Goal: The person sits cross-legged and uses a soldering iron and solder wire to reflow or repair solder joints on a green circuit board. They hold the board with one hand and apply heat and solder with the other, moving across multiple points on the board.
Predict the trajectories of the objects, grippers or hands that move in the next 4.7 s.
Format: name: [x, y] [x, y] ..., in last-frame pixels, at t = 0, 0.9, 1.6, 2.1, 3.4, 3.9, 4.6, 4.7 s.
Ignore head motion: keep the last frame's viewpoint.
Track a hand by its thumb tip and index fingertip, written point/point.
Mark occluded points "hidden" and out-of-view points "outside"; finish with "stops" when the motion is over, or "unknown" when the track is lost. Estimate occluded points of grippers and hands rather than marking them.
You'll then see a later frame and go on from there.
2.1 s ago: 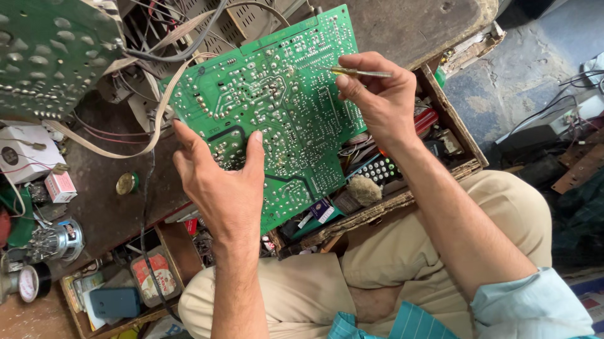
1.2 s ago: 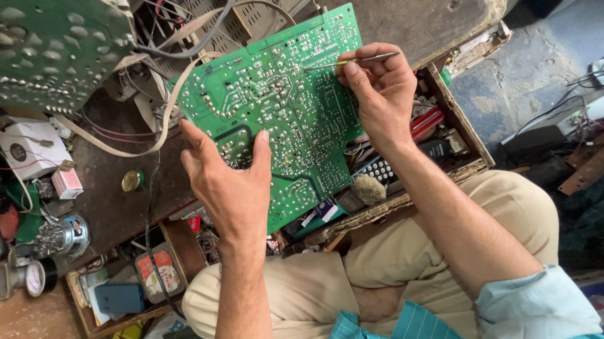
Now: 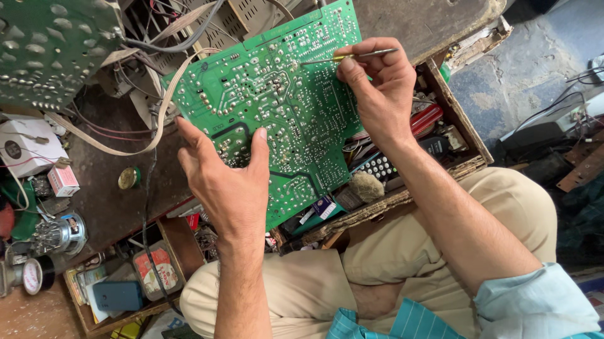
green circuit board: [281, 109] [281, 109] [282, 110] [283, 110] [291, 110] [316, 105] [303, 103] [301, 94]
small thin screwdriver: [347, 57] [341, 68] [338, 72] [343, 78] hidden hidden hidden hidden
wooden tool drawer: [399, 162] [399, 162] [399, 162] [399, 162] [399, 162] [399, 162] [392, 120] [392, 114]
left hand: [263, 133]/[176, 115] [261, 132]/[176, 114] [262, 133]/[178, 116] [263, 130]/[179, 112] [270, 109]/[183, 91] [285, 70]/[260, 71] [286, 96]/[210, 81] [285, 97]/[206, 80]
right hand: [344, 64]/[355, 52] [340, 74]/[351, 63] [337, 80]/[349, 71] [340, 83]/[352, 75] [438, 89]/[461, 61] [397, 217]/[421, 191] [322, 167]/[403, 116] [324, 167]/[402, 116]

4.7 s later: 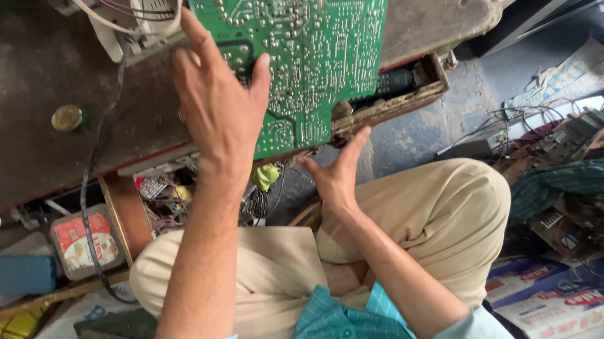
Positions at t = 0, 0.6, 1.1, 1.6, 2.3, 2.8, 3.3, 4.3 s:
green circuit board: [297, 47] [301, 60] stops
wooden tool drawer: [377, 94] [390, 98] stops
yellow-handled soldering iron: hidden hidden hidden [397, 172] [113, 114] [195, 160] [393, 89] [387, 69]
coil of solder wire: [188, 118] [188, 118] [188, 118] [188, 122] [57, 273] [49, 263] [277, 165] [236, 145]
left hand: [266, 57]/[177, 7] [120, 153]/[77, 147] [203, 129]/[184, 106] [194, 116]/[188, 120] [89, 270]/[84, 261] [118, 232]/[108, 245] [308, 159]/[309, 147] [261, 126]/[254, 124]
right hand: [290, 145]/[373, 106] [301, 98]/[314, 86] [302, 116]/[301, 118] [382, 192]/[361, 191] [121, 118]/[154, 113] [242, 176]/[269, 194] [369, 155]/[384, 129] [353, 125]/[366, 110]

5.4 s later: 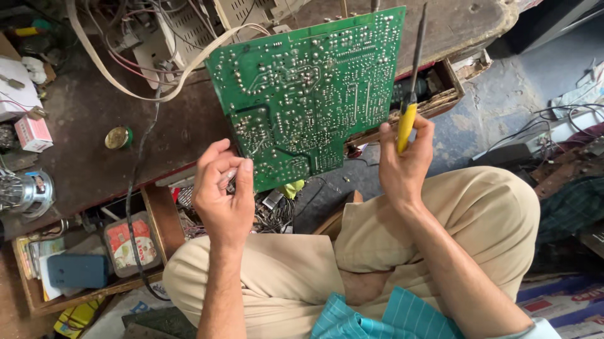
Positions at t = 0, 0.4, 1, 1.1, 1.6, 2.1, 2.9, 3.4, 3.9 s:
green circuit board: [307, 94] [300, 88] [306, 80] [308, 77] stops
yellow-handled soldering iron: [411, 104] [430, 62] [394, 79] [382, 95] [362, 144] [355, 147] [354, 144] stops
coil of solder wire: [232, 175] [229, 158] [228, 145] [230, 147] [233, 143] stops
left hand: [247, 162]/[241, 159] [244, 147]/[237, 141] [247, 124]/[240, 125] [251, 129]/[244, 130] [254, 129]/[249, 125] [260, 127]/[250, 126] [260, 125]/[251, 124] [259, 124]/[250, 122] [257, 122]/[247, 121]
right hand: [387, 126]/[403, 120] [399, 101]/[407, 96] [382, 116]/[394, 97] [380, 133]/[394, 107] [379, 167]/[387, 149] [372, 170]/[377, 149] [373, 167]/[375, 146] [372, 163]/[372, 145] [373, 162]/[370, 145]

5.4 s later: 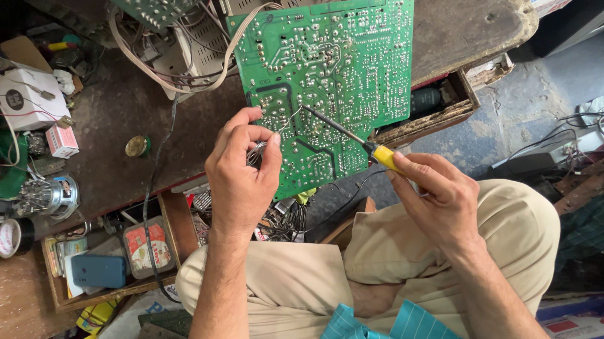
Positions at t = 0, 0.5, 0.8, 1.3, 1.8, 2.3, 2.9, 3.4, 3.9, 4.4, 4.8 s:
yellow-handled soldering iron: [373, 149] [375, 150] [370, 151] [367, 152] [361, 153] [364, 149] [372, 148] [368, 148] [368, 148] [363, 149] [363, 150]
coil of solder wire: [256, 153] [256, 154] [256, 153] [256, 151] [250, 150] [252, 152] [254, 151] [257, 151] [256, 149] [258, 148] [239, 148]
left hand: [275, 137]/[266, 136] [276, 138]/[267, 137] [276, 137]/[267, 136] [275, 135]/[265, 133] [271, 131]/[258, 130] [271, 136]/[262, 133] [274, 135]/[265, 132] [276, 135]/[267, 133] [274, 133]/[265, 132] [276, 132]/[266, 130] [265, 128]/[259, 128]
right hand: [395, 174]/[397, 153] [397, 175]/[400, 153] [391, 177]/[393, 156] [387, 172]/[385, 152] [381, 175]/[381, 155] [385, 170]/[383, 152] [393, 169]/[396, 151] [388, 169]/[391, 150] [388, 170]/[390, 149] [383, 171]/[384, 151] [383, 172]/[383, 151]

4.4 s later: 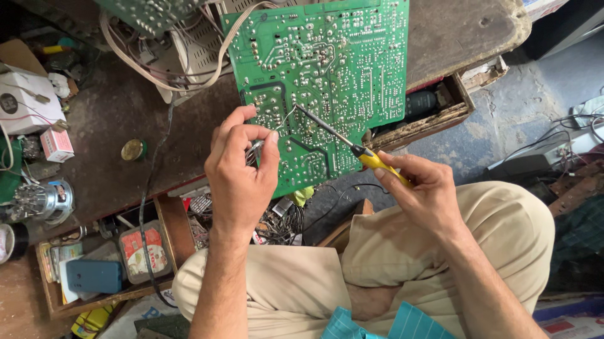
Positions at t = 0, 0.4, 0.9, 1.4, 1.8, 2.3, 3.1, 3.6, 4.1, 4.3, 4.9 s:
coil of solder wire: [254, 152] [235, 152] [240, 155] [245, 153] [247, 152] stops
left hand: [273, 135]/[262, 133] [261, 132]/[255, 132] [264, 138]/[255, 136] [267, 137]/[258, 131] [270, 135]/[260, 127] [273, 137]/[263, 135] [273, 135]/[262, 134] [273, 135]/[263, 133] [271, 137]/[261, 118] [270, 139]/[261, 123] [270, 138]/[259, 126]

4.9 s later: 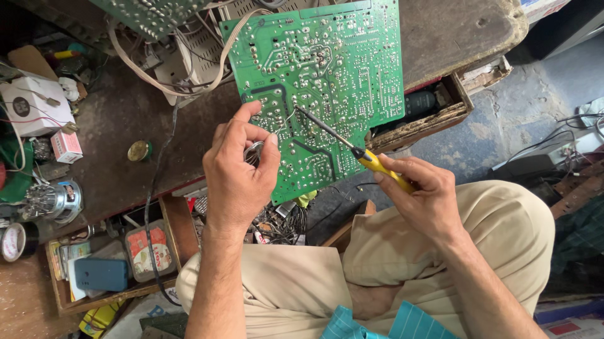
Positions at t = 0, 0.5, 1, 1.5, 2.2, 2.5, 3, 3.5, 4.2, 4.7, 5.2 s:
right hand: [379, 178]/[382, 156] [380, 176]/[380, 157] [378, 176]/[379, 157] [388, 170]/[391, 152] [378, 177]/[377, 158] [379, 178]/[373, 164] [381, 174]/[383, 156] [381, 174]/[381, 154] [378, 176]/[374, 162] [380, 175]/[375, 161] [381, 176]/[381, 156]

